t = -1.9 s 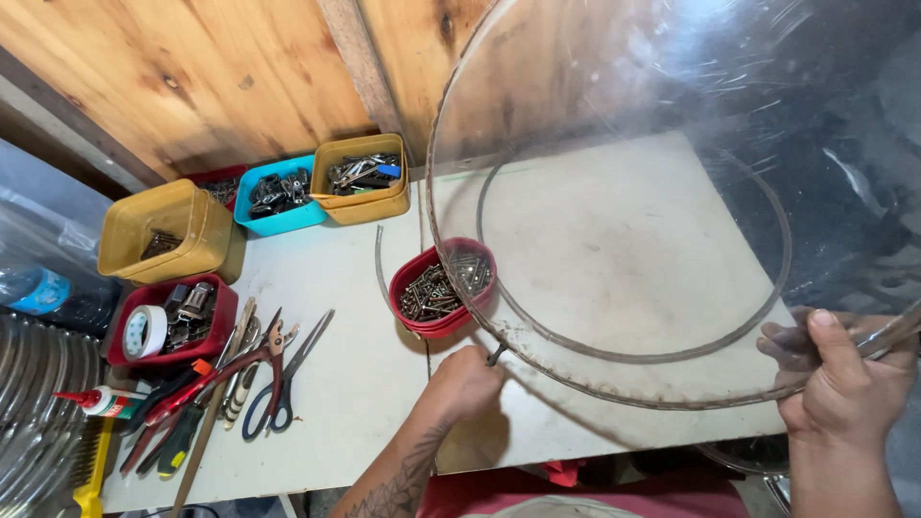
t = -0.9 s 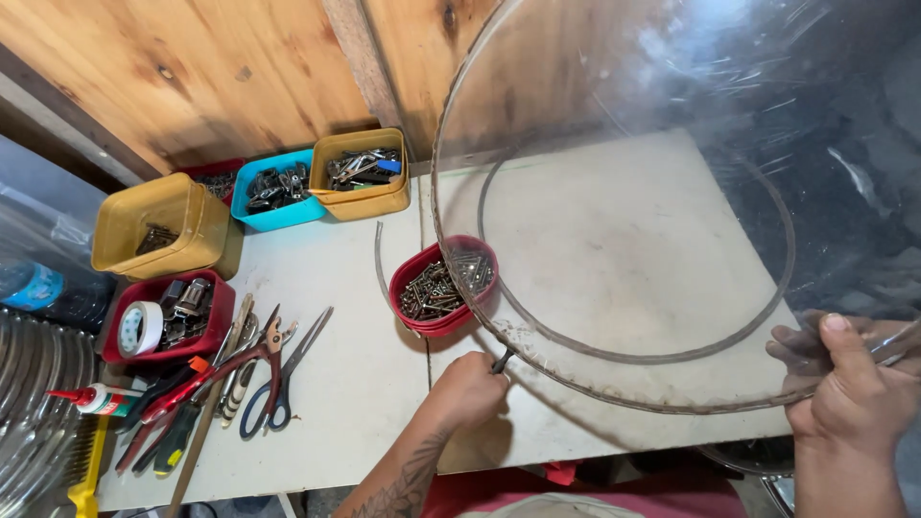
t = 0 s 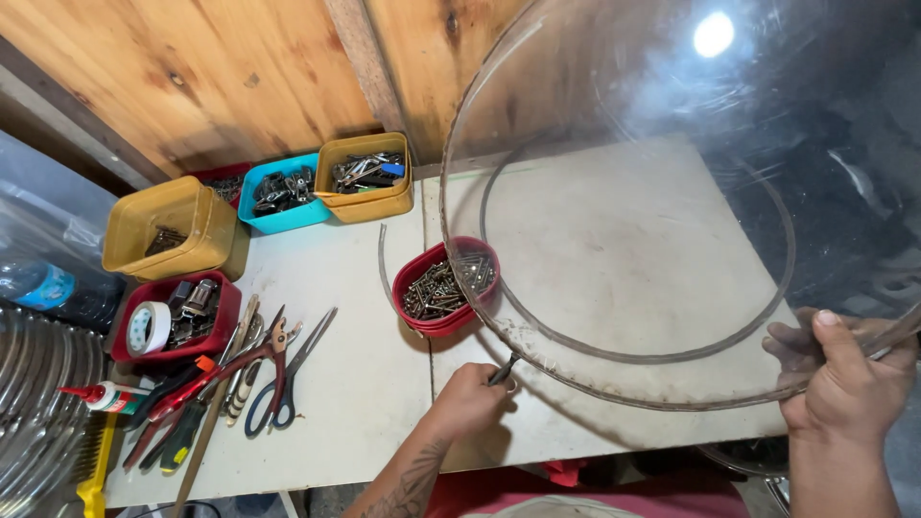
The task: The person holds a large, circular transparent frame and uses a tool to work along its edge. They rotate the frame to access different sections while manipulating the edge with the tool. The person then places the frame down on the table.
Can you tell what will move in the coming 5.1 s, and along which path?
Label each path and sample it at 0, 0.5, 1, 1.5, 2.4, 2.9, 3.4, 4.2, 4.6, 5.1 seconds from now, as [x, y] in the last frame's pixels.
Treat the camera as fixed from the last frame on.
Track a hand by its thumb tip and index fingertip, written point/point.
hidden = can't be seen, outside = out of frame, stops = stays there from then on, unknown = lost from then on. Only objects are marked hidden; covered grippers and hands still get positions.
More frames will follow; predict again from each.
large round transparent frame: [708, 161] [716, 156] [712, 172] [721, 153] [702, 193] [722, 159] [712, 174] [718, 148] [708, 175] [715, 169]
left hand: [508, 391]/[518, 396] [501, 384]/[511, 394] [501, 388]/[511, 394] [502, 388]/[507, 398] [490, 395]/[502, 398] [493, 387]/[506, 398] [487, 387]/[506, 389] [499, 386]/[506, 388] [488, 393]/[509, 390] [507, 389]/[517, 398]
right hand: [820, 312]/[839, 320] [826, 316]/[844, 330] [817, 312]/[844, 319] [820, 323]/[852, 321] [808, 311]/[860, 322] [812, 325]/[862, 334] [808, 318]/[859, 324] [804, 330]/[834, 335] [797, 317]/[840, 329] [798, 325]/[840, 331]

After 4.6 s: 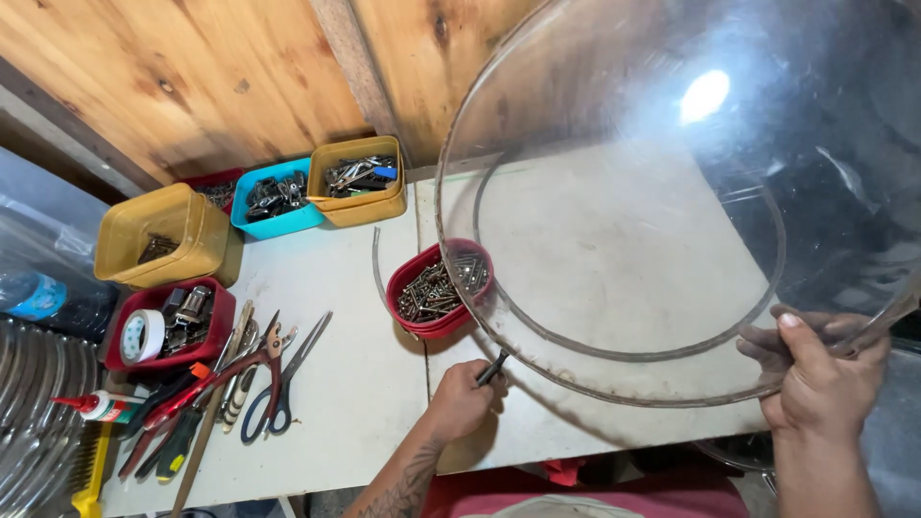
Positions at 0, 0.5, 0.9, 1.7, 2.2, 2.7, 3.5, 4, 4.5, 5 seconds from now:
large round transparent frame: [696, 173] [703, 166] [709, 148] [696, 201] [711, 168] [714, 169] [723, 166] [722, 160] [721, 164] [723, 157]
left hand: [484, 394]/[505, 391] [502, 389]/[512, 399] [496, 387]/[509, 390] [485, 393]/[506, 392] [499, 392]/[511, 398] [490, 391]/[493, 396] [503, 388]/[509, 400] [492, 397]/[502, 400] [497, 404]/[508, 409] [502, 398]/[517, 405]
right hand: [787, 312]/[830, 323] [788, 319]/[830, 325] [785, 327]/[811, 332] [783, 326]/[821, 336] [785, 333]/[818, 341] [778, 340]/[809, 349] [833, 315]/[881, 314] [832, 323]/[880, 321] [828, 323]/[868, 323] [826, 335]/[878, 330]

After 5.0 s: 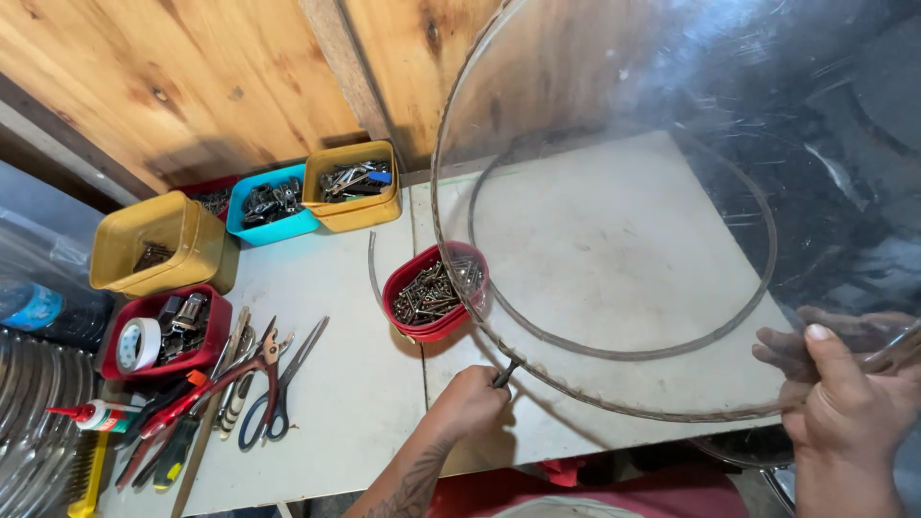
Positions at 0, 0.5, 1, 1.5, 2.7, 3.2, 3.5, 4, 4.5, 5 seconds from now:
large round transparent frame: [711, 155] [701, 180] [701, 176] [708, 162] [701, 168] [701, 170] [698, 169] [702, 157] [693, 186] [704, 171]
left hand: [499, 398]/[513, 405] [488, 400]/[509, 398] [503, 406]/[512, 415] [495, 403]/[503, 408] [498, 404]/[513, 410] [490, 411]/[512, 408] [510, 405]/[515, 419] [500, 405]/[505, 409] [482, 407]/[503, 408] [502, 406]/[515, 419]
right hand: [815, 329]/[865, 323] [806, 320]/[850, 320] [807, 325]/[853, 321] [801, 333]/[845, 331] [793, 330]/[837, 333] [791, 330]/[838, 330] [789, 332]/[822, 330] [786, 336]/[841, 331] [809, 312]/[848, 312] [817, 316]/[850, 316]

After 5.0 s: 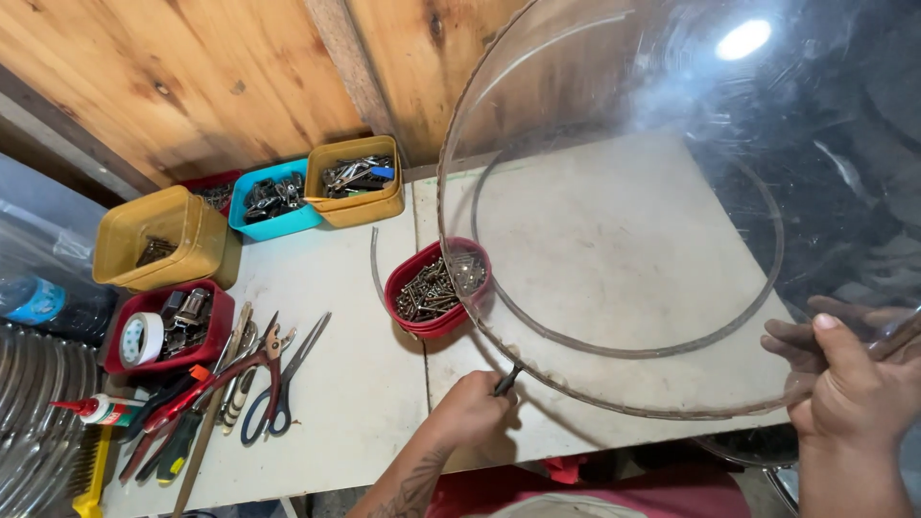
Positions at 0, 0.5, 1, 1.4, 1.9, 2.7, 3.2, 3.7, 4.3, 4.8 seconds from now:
large round transparent frame: [711, 167] [713, 175] [715, 167] [706, 171] [710, 173] [689, 196] [696, 185] [704, 170] [676, 168] [660, 196]
small dark pliers: [507, 381] [507, 384] [508, 382] [502, 388] [510, 391] [498, 392] [511, 395] [514, 393] [478, 375] [485, 382]
left hand: [504, 403]/[517, 416] [500, 407]/[494, 417] [496, 403]/[497, 410] [514, 403]/[522, 408] [505, 418]/[516, 427] [509, 403]/[514, 411] [513, 420]/[520, 422] [504, 416]/[504, 422] [470, 395]/[483, 400] [493, 395]/[502, 406]
right hand: [825, 315]/[859, 315] [822, 327]/[865, 319] [823, 330]/[868, 324] [818, 318]/[852, 318] [818, 324]/[867, 324] [797, 321]/[841, 313] [801, 318]/[839, 313] [805, 327]/[862, 308] [768, 321]/[787, 318] [764, 294]/[793, 300]

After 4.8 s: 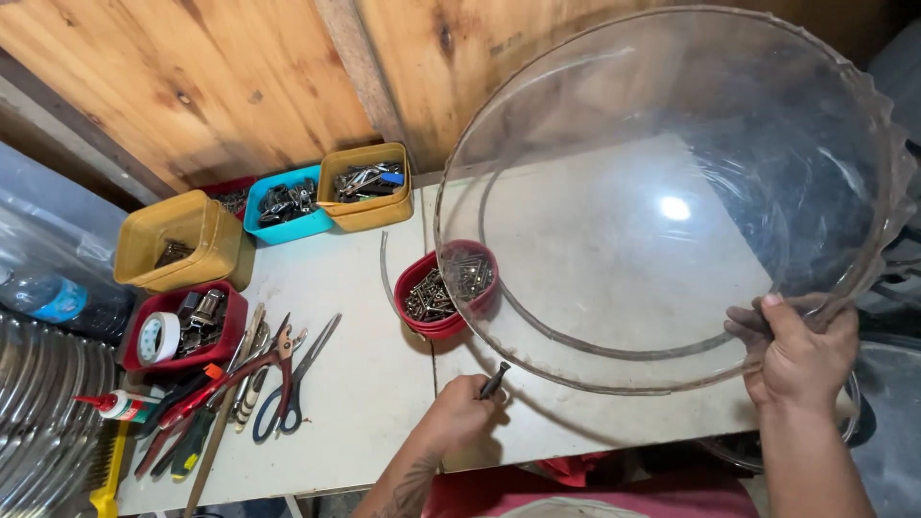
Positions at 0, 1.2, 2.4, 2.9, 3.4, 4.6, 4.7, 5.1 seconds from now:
large round transparent frame: [665, 199] [685, 187] [692, 187] [697, 178] [704, 164] [707, 175] [703, 179] [699, 206]
small dark pliers: [492, 381] [495, 379] [501, 379] [511, 379] [505, 374] [507, 368] [505, 371] [501, 382]
left hand: [500, 394]/[509, 405] [487, 400]/[508, 396] [495, 403]/[518, 395] [518, 392]/[525, 404] [495, 395]/[502, 402] [495, 389]/[503, 397] [494, 392]/[502, 398] [504, 402]/[518, 397]
right hand: [769, 294]/[798, 300] [773, 318]/[814, 321] [773, 320]/[808, 320] [775, 322]/[809, 323] [804, 330]/[816, 321] [830, 317]/[850, 310] [826, 317]/[853, 312] [822, 319]/[843, 313]

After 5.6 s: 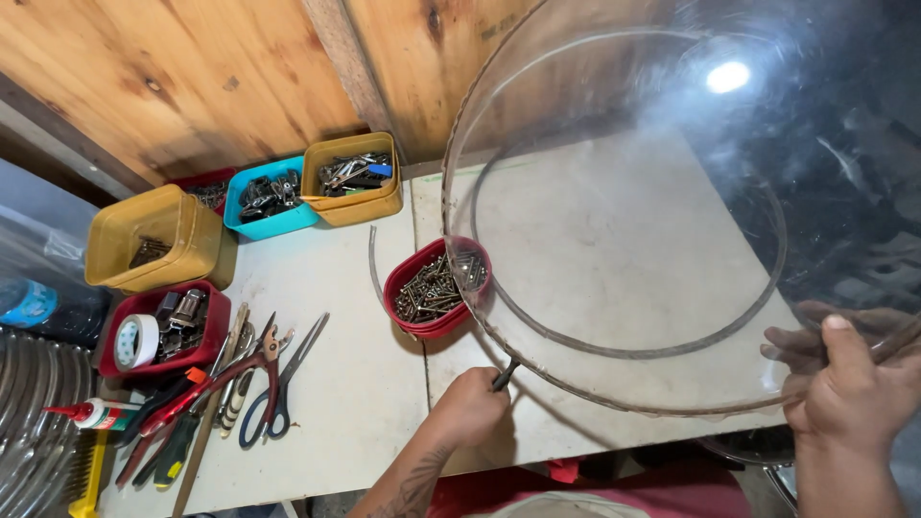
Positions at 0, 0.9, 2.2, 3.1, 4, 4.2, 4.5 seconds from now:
large round transparent frame: [714, 173] [702, 188] [709, 178] [706, 176] [696, 186] [695, 189] [708, 179]
small dark pliers: [505, 376] [501, 383] [507, 387] [501, 396] [495, 394] [498, 396] [508, 391]
left hand: [497, 397]/[501, 406] [505, 398]/[512, 410] [512, 403]/[519, 415] [496, 423]/[515, 419] [498, 408]/[503, 421] [493, 416]/[506, 424] [500, 418]/[506, 427]
right hand: [833, 321]/[850, 316] [825, 324]/[844, 319] [816, 326]/[823, 328] [808, 329]/[830, 331] [791, 336]/[803, 335] stops

